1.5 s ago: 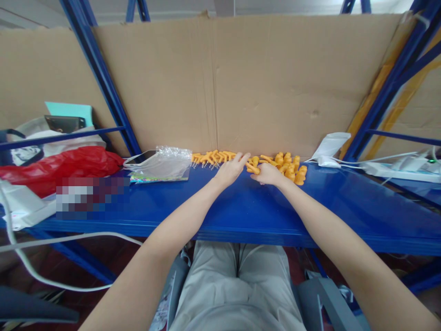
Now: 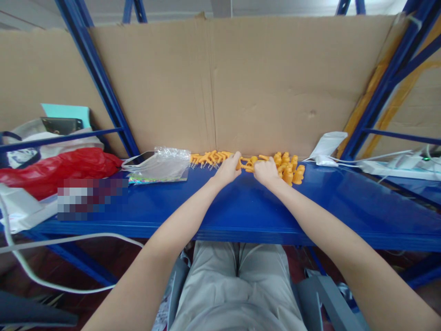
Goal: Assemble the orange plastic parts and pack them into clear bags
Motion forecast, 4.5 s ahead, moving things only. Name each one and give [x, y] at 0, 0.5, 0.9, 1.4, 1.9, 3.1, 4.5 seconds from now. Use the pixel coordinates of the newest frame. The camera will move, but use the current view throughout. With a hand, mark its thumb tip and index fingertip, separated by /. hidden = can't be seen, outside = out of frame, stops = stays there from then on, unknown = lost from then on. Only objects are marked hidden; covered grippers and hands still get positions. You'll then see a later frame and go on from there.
left hand: [238, 168]/[242, 159] [234, 178]/[237, 167] [234, 177]/[235, 168] [230, 167]/[234, 158] [233, 172]/[232, 161] stops
right hand: [255, 167]/[255, 169] [252, 171]/[251, 172] [251, 169]/[252, 170] [246, 168]/[247, 166] [248, 164]/[245, 164] [254, 164]/[248, 161] [255, 161]/[250, 161]

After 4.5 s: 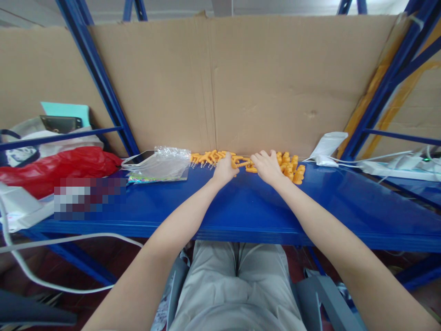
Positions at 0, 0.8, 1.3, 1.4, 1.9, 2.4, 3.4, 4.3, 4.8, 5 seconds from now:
orange plastic frame part: [238, 163] [235, 161] [235, 162] [235, 162] [238, 163] [244, 164] [246, 157] [241, 151] [238, 155] [242, 153]
left hand: [235, 170]/[233, 158] [229, 170]/[226, 159] [231, 171]/[227, 160] [231, 170]/[227, 160] [232, 167]/[234, 155] [236, 166]/[243, 152] [252, 174]/[250, 173] [241, 158]/[240, 161] [233, 165]/[234, 165] [240, 165]/[246, 161]
right hand: [256, 161]/[250, 161] [267, 156]/[271, 157] [266, 169]/[268, 166] [268, 169]/[269, 165] [259, 161]/[257, 164] [245, 175]/[250, 179] [247, 169]/[249, 167] [258, 157]/[255, 161] [274, 144]/[271, 150] [285, 140]/[281, 146]

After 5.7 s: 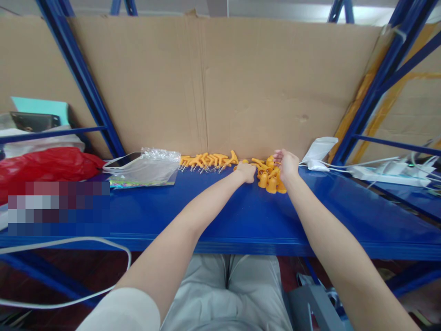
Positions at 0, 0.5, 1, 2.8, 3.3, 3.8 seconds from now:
left hand: [252, 177]/[253, 172] [259, 179]/[260, 178] [265, 180]/[269, 181] [214, 161]/[214, 160] [218, 161]/[217, 162] [224, 165]/[223, 153]
right hand: [280, 150]/[276, 152] [285, 150]/[281, 152] [288, 154]/[283, 155] [269, 167]/[267, 167] [261, 157]/[259, 156] [236, 168]/[237, 170]

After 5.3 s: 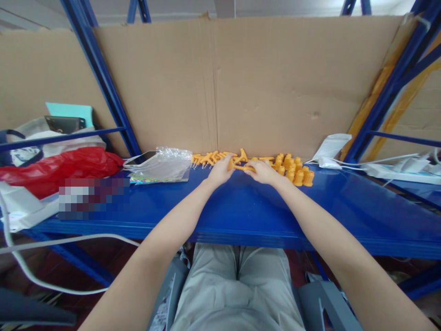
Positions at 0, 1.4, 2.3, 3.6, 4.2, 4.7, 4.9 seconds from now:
orange plastic cap: hidden hidden hidden [260, 175] [266, 173] [271, 173] [271, 176]
left hand: [233, 168]/[236, 157] [235, 173]/[235, 161] [235, 174]/[229, 170] [235, 172]/[236, 161] stops
right hand: [245, 170]/[244, 168] [248, 172]/[245, 170] [260, 163]/[259, 161] [262, 170]/[259, 172] [267, 178]/[266, 174] [271, 177]/[270, 173] [272, 172]/[271, 168]

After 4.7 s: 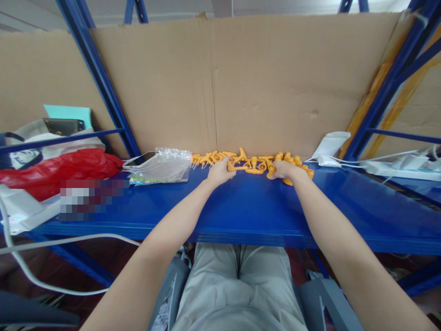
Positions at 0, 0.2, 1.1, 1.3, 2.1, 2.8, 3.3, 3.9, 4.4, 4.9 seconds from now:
orange plastic frame part: [234, 167] [234, 167] [236, 165] [237, 166] [247, 164] [237, 151] stops
left hand: [233, 172]/[232, 162] [233, 172]/[232, 162] [234, 169]/[236, 157] [236, 170]/[240, 157] [253, 179]/[249, 177] [242, 158]/[241, 162] [233, 163]/[232, 162] [261, 173]/[265, 170] [259, 173]/[259, 170] [253, 174]/[256, 171]
right hand: [270, 176]/[270, 172] [271, 171]/[271, 167] [246, 173]/[247, 176] [246, 175]/[248, 175] [246, 171]/[250, 173] [257, 165]/[254, 169] [257, 168]/[256, 171] [277, 158]/[274, 161] [273, 166]/[272, 166] [271, 167]/[269, 166]

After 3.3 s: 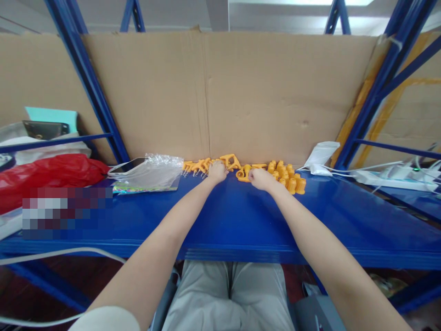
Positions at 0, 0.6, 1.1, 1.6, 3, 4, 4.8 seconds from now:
orange plastic part with stem: hidden [246, 169] [246, 169] [244, 169] [234, 182] [235, 166] [234, 164]
left hand: [226, 171]/[225, 169] [254, 181]/[259, 178] [252, 182]/[253, 178] [246, 182]/[249, 180] [222, 186]/[223, 185] [223, 169]/[224, 161] [222, 168]/[222, 160]
right hand: [250, 177]/[249, 180] [270, 167]/[268, 169] [266, 174]/[265, 174] [265, 176]/[263, 175] [255, 176]/[249, 173] [243, 164]/[245, 165] [244, 161]/[244, 162]

